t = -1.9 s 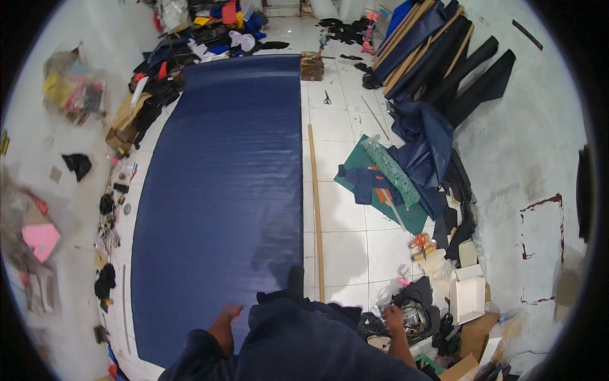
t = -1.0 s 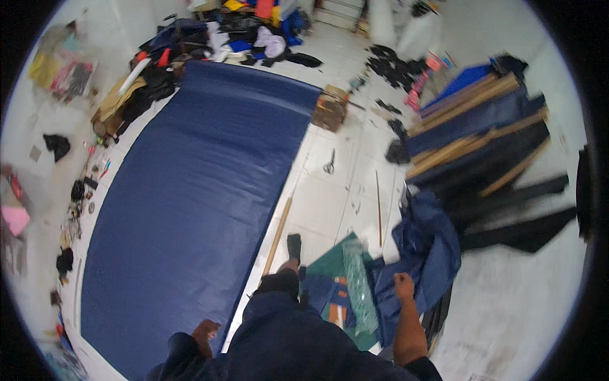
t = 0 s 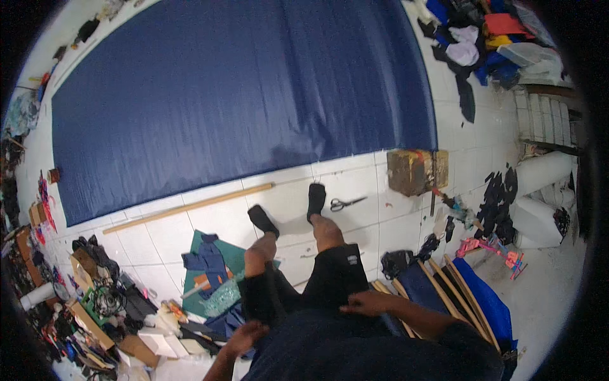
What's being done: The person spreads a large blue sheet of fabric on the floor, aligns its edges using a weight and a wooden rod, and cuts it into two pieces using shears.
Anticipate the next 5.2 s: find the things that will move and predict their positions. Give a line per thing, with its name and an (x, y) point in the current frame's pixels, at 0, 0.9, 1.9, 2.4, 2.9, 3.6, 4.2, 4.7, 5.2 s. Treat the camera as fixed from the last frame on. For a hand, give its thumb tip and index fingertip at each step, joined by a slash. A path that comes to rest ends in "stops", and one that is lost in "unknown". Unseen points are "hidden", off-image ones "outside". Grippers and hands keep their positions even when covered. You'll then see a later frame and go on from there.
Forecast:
long tan cardboard tube: (184, 208) (184, 208) (178, 209) (164, 168) (175, 149) (244, 69) (276, 72) (162, 127) (168, 205)
left hand: (262, 327)/(263, 330) (213, 185)/(200, 180) (201, 196)/(198, 205) (203, 159)/(198, 162) (199, 168)/(184, 174) (200, 174)/(186, 177) (203, 182)/(190, 186) (206, 180)/(193, 183) (206, 186)/(195, 187)
right hand: (344, 309)/(356, 307) (300, 161)/(297, 148) (291, 182)/(284, 172) (257, 155)/(251, 143) (236, 142)/(232, 131) (293, 118)/(301, 115) (311, 126)/(320, 121) (212, 145)/(207, 133) (215, 195)/(206, 186)

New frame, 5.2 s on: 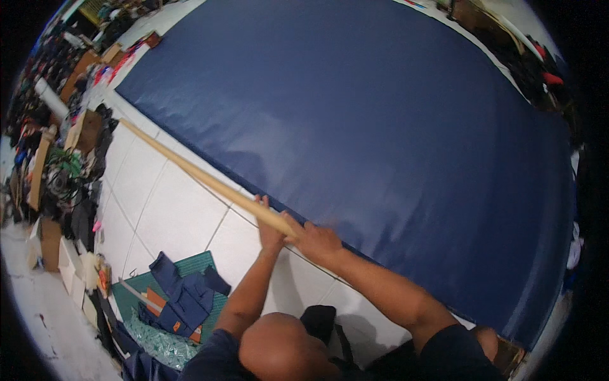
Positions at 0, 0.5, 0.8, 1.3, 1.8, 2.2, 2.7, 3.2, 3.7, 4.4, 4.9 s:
long tan cardboard tube: (211, 182) (218, 205) (219, 216) stops
black tailor's shears: (420, 372) (420, 372) (420, 372) (420, 372) hidden hidden hidden (458, 360) (442, 339) (449, 335) (425, 320)
large blue fabric sheet: (347, 119) (347, 119) (347, 119) (446, 187) (463, 160) (483, 163) (483, 162) (496, 186) (484, 214) (488, 221) (488, 218)
left hand: (286, 215)/(269, 201) (278, 204)/(262, 187) (292, 205)/(275, 184) (297, 207)/(284, 186) (334, 231)/(337, 203) (415, 296)/(429, 274) (417, 309)/(437, 294) (429, 308)/(440, 300) (433, 304)/(440, 298) (430, 307)/(440, 300) (423, 311)/(439, 300)
right hand: (292, 242)/(292, 216) (337, 279)/(343, 264) (382, 274)/(392, 257) (439, 297)/(447, 271) (432, 278)/(448, 261) (445, 284)/(459, 270) (419, 359)/(417, 354) (424, 378)/(425, 367) outside/(442, 364) (441, 372)/(452, 353) (420, 335)/(417, 338)

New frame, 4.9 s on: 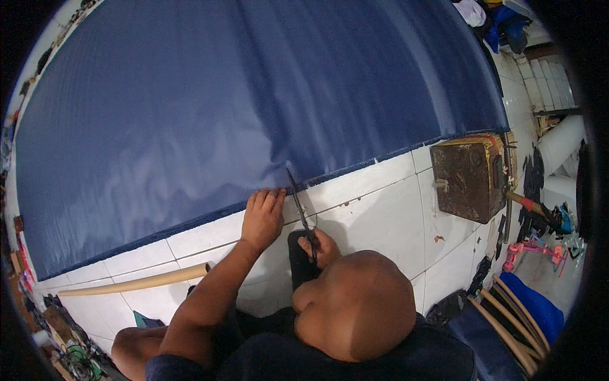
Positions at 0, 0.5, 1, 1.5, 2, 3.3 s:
black tailor's shears: (302, 213) (291, 176) (280, 145) (269, 106) (252, 62) (237, 15)
large blue fabric sheet: (200, 90) (206, 81) (198, 62) (207, 74) (210, 70) (199, 30)
left hand: (279, 213)/(283, 189) (278, 216)/(283, 192) (279, 218)/(284, 194) (281, 221)/(283, 193) (284, 226)/(284, 199) (229, 55)/(209, 44)
right hand: (300, 237)/(307, 239) (288, 202)/(298, 208) (273, 167)/(287, 180) (261, 120)/(271, 140) (244, 74)/(255, 95) (231, 25)/(238, 42)

